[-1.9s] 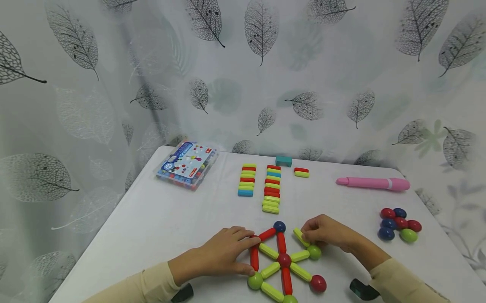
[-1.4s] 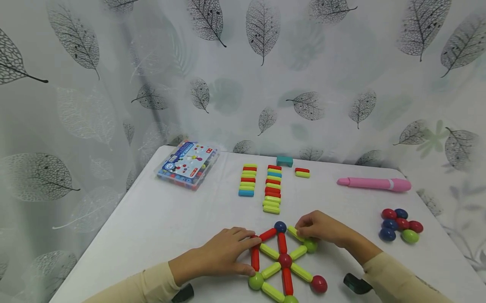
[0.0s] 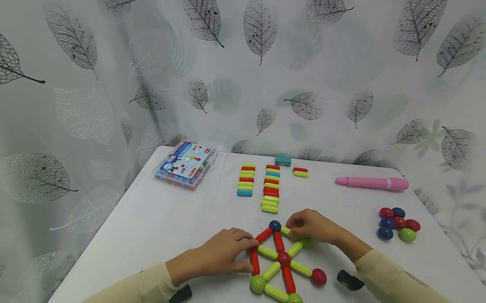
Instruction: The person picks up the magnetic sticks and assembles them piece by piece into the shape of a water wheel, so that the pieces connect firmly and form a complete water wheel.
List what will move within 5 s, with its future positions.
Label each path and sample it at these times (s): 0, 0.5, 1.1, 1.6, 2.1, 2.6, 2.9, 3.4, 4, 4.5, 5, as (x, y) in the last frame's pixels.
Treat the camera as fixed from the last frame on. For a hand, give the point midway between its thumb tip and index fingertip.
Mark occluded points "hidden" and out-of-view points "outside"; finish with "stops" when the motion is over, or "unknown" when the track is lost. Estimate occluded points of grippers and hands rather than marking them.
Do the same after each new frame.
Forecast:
yellow-green magnetic stick: (290, 233) (277, 232) stops
yellow-green magnetic stick: (301, 174) (301, 174) (301, 174) (299, 174) (300, 175) (299, 181) (301, 202) (306, 238) (307, 242) stops
right hand: (289, 232) (277, 225) (306, 175) (303, 173) (304, 178) (300, 183) (300, 202) (305, 235) (305, 240) stops

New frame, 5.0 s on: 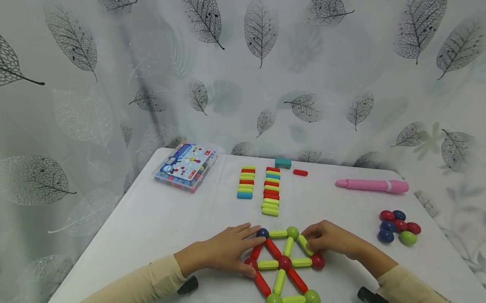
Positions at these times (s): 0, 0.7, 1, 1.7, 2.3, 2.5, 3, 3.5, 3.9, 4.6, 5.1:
red magnetic stick: (301, 173) (301, 173) (301, 173) (301, 173) (301, 173) (301, 173) (299, 172) (296, 173) hidden hidden (312, 193)
right hand: (305, 243) (304, 241) (304, 241) (303, 242) (314, 207) (314, 190) (303, 176) (301, 176) (302, 177) (304, 181) (313, 194)

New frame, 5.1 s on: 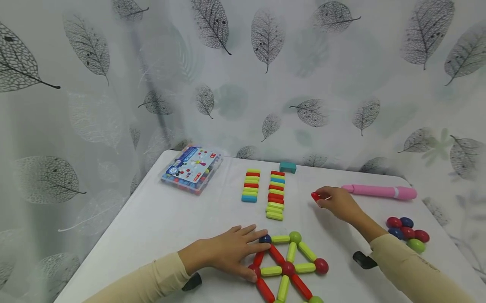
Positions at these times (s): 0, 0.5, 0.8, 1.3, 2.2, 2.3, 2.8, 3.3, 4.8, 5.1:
magnetic stick-and-ball wheel: (289, 268) (287, 269) (286, 269) (274, 266) stops
yellow-green magnetic stick: (281, 239) (279, 239) (277, 239) (261, 238) stops
yellow-green magnetic stick: (307, 251) (305, 250) (304, 250) (288, 242) stops
red magnetic stick: (317, 197) (325, 215) (320, 230) (320, 247) (306, 265) stops
right hand: (318, 199) (327, 213) (321, 227) (319, 244) (307, 263) (306, 262) (305, 264) (303, 263) (276, 210) (279, 204)

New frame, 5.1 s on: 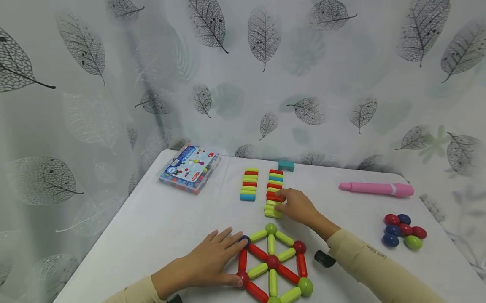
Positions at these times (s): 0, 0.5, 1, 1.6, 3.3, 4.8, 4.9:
yellow-green magnetic stick: (273, 214) (272, 214) (274, 215) (282, 230) (275, 257) stops
dark blue magnetic ball: (390, 240) (390, 240) (390, 240) (390, 240) (381, 236) (277, 246) (277, 246)
right hand: (277, 203) (274, 216) (278, 218) (282, 230) (378, 236) (280, 243) (280, 243)

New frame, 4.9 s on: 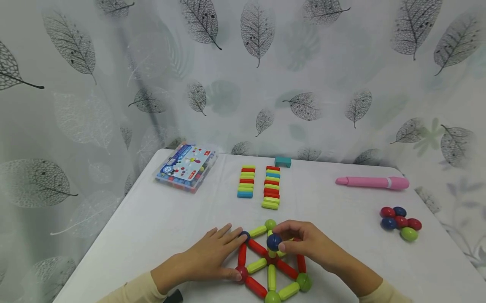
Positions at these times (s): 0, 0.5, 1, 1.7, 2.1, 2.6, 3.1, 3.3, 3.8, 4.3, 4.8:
yellow-green magnetic stick: (270, 205) (270, 205) (267, 205) (268, 204) (270, 204) (272, 217) stops
right hand: (277, 239) (280, 202) (269, 208) (270, 208) (271, 207) (272, 218) (272, 218) (272, 218) (272, 217) (272, 216) (341, 195)

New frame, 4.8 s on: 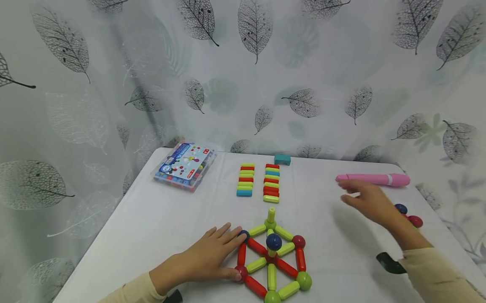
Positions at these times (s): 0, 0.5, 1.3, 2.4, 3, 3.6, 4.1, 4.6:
dark blue magnetic ball: (389, 221) (389, 220) (342, 203) (274, 204) stops
right hand: (341, 193) (392, 221) (344, 202) (276, 202) (283, 182) (277, 190) (277, 194) (276, 202)

